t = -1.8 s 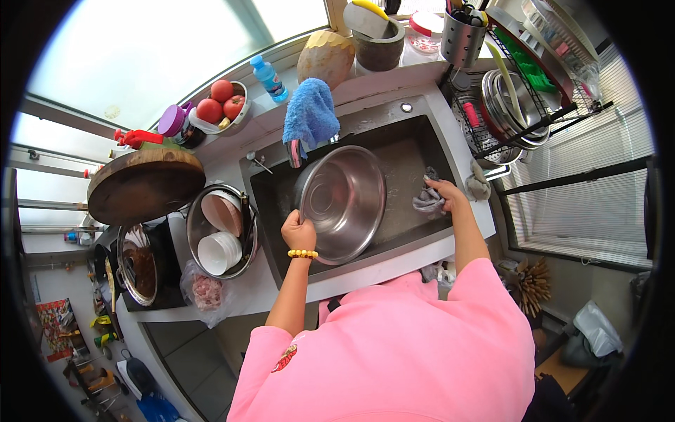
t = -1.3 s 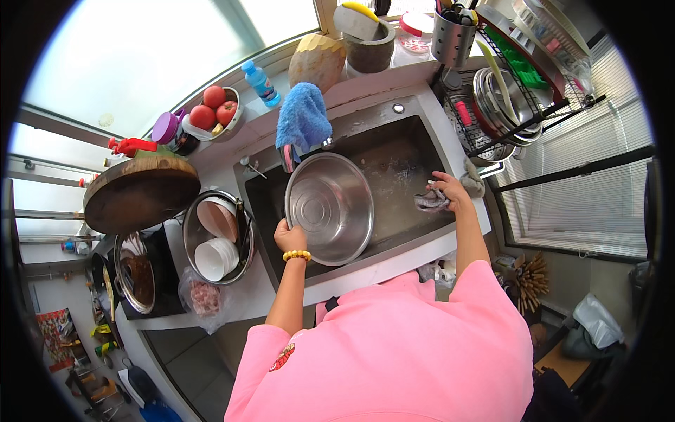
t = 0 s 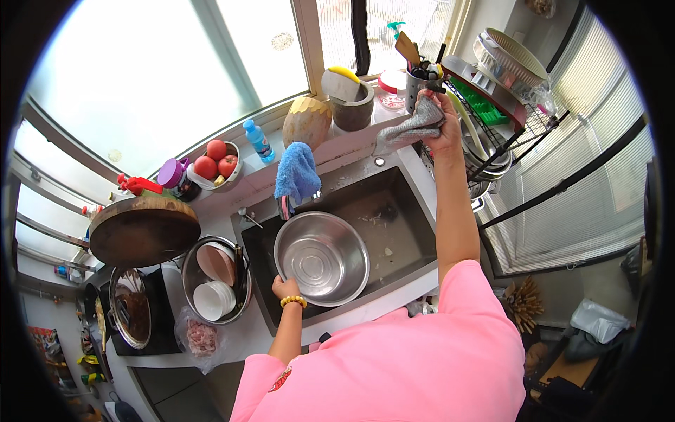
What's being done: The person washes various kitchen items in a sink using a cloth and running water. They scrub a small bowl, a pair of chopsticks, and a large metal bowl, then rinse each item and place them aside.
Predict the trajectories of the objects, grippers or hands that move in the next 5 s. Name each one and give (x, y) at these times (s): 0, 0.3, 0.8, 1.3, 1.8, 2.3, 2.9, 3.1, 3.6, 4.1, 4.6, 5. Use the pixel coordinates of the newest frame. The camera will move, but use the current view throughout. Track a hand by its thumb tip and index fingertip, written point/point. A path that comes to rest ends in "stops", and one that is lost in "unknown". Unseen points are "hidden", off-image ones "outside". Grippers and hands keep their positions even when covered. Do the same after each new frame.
grey dishcloth: (411, 127) (413, 104) (403, 114) (404, 207) (384, 230) (390, 233) (361, 245) (340, 215) (317, 224) (292, 234) (302, 244) (304, 250)
black chopsticks: (435, 90) (435, 65) (390, 107) (380, 157) (371, 198) (365, 224) (337, 229) (328, 236) (328, 236) (329, 249) (330, 261) (318, 266)
left hand: (291, 278)/(292, 275) (293, 279)/(293, 275) (290, 282)/(291, 277) (293, 283)/(293, 279) (291, 290)/(290, 290) (291, 297)/(285, 300) (326, 222)/(329, 220) (312, 221)/(315, 219) (312, 215)/(311, 216) (305, 226)/(308, 221) (316, 239)/(312, 229) (304, 233)/(303, 226)
right hand: (440, 95)/(431, 92) (437, 72)/(431, 67) (415, 82)/(406, 77) (391, 177)/(391, 177) (371, 226)/(373, 221) (373, 232)/(374, 230) (353, 237)/(352, 236) (339, 212)/(338, 206) (332, 200)/(334, 197) (304, 214)/(301, 208) (296, 224)/(299, 216) (303, 212)/(297, 220)

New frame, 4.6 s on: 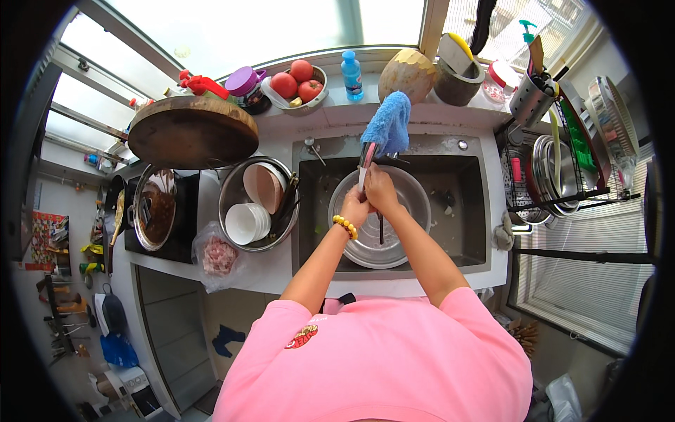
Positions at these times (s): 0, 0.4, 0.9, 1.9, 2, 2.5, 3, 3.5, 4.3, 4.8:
large stainless steel bowl: (382, 218) (382, 218) (382, 218) (382, 218) (382, 218) (382, 218) (382, 218) (382, 218) (383, 214) (362, 195)
grey dishcloth: (366, 198) (366, 206) (365, 215) (399, 227) (399, 227) (399, 227) (399, 227) (399, 227) (389, 224) (405, 223)
black chopsticks: (381, 224) (366, 224) (377, 223) (365, 217) (366, 218) (381, 184) (572, 96) (549, 66) hidden hidden
left hand: (376, 196)/(375, 185) (365, 185)/(365, 178) (365, 178)/(366, 180) (364, 180)/(364, 182) (366, 182)/(365, 183) (384, 195)/(376, 165) (375, 208)/(375, 198) (370, 224)/(369, 224) (343, 235)/(340, 236) (335, 227)/(333, 230)
right hand: (361, 173)/(365, 167) (371, 164)/(360, 170) (369, 183)/(365, 186) (406, 163)/(398, 170) (408, 157)/(398, 165) (380, 193)/(382, 184) (587, 100)/(589, 94) (550, 64)/(555, 50) (388, 238)/(390, 220) (406, 226)/(411, 218)

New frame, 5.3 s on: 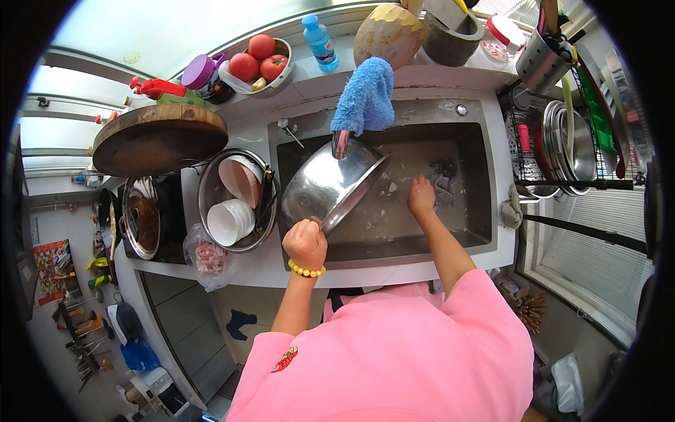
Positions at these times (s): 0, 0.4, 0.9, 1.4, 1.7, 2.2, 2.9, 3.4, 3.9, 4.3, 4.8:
large stainless steel bowl: (333, 190) (331, 192) (329, 198) (329, 199) (330, 198) (331, 199) (336, 197) (341, 207) (335, 205) (335, 202) (330, 203)
left hand: (313, 222)/(312, 235) (308, 228)/(307, 242) (307, 232)/(307, 245) (306, 232)/(307, 243) (306, 232)/(307, 241) (304, 228)/(303, 238) (300, 203)/(295, 207) (300, 200)/(287, 204) (303, 199)/(286, 206) (301, 205)/(287, 214) (294, 209)/(282, 218)
right hand: (414, 189)/(415, 183) (377, 201)/(380, 193) (374, 202)/(379, 193) (373, 204)/(380, 198) (378, 205)/(382, 200) (382, 202)/(380, 199) (435, 207)/(428, 208) (477, 275)/(473, 275) (405, 208)/(406, 204) (371, 202)/(377, 194) (367, 205)/(377, 199)

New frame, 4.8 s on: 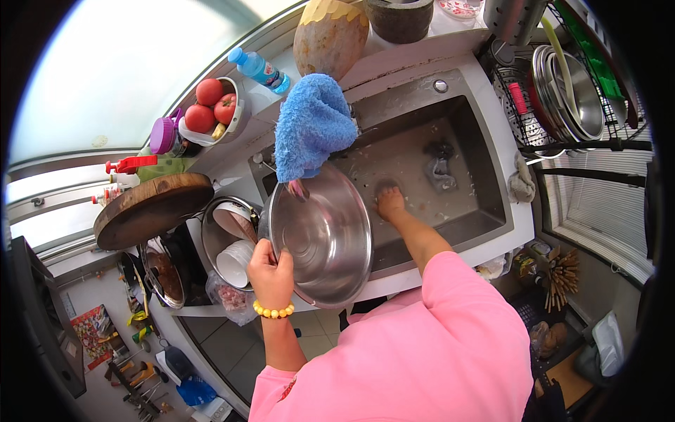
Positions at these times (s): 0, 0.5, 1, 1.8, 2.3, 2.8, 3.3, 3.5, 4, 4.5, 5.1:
large stainless steel bowl: (319, 234) (318, 236) (317, 236) (319, 237) (323, 235) (334, 232) (334, 233) (332, 234) (326, 230) stops
left hand: (284, 250)/(274, 262) (284, 251)/(275, 264) (284, 252)/(274, 265) (286, 253)/(277, 265) (289, 247)/(278, 259) (290, 235)/(280, 245) (290, 232)/(279, 242) (289, 233)/(278, 244) (291, 240)/(279, 251) (293, 246)/(283, 257) (294, 244)/(284, 253)
right hand: (373, 206)/(382, 196) (376, 206)/(384, 195) (378, 205)/(384, 196) (381, 197)/(382, 194) (389, 196)/(387, 191) (429, 210)/(431, 205) (489, 271)/(491, 264) (487, 261)/(489, 254) (389, 204)/(387, 195) (378, 205)/(382, 196) (379, 204)/(382, 201)

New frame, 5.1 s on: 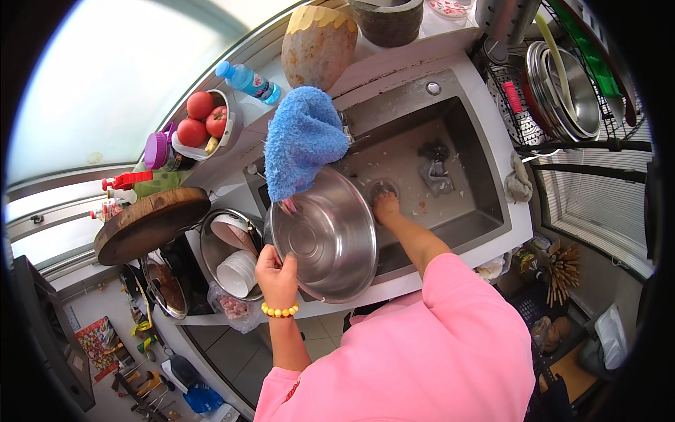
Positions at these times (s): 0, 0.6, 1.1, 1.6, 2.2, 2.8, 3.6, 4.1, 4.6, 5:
large stainless steel bowl: (322, 234) (322, 234) (323, 236) (324, 236) (325, 237) (327, 240) (334, 247) (329, 245) (326, 236) (326, 233)
right hand: (376, 207)/(379, 203) (379, 203)/(379, 199) (379, 203)/(379, 196) (379, 207)/(379, 199) (376, 201)/(376, 198) (388, 201)/(389, 198) (484, 267)/(485, 265) (432, 220)/(436, 211) (399, 195)/(403, 186) (379, 202)/(378, 192)

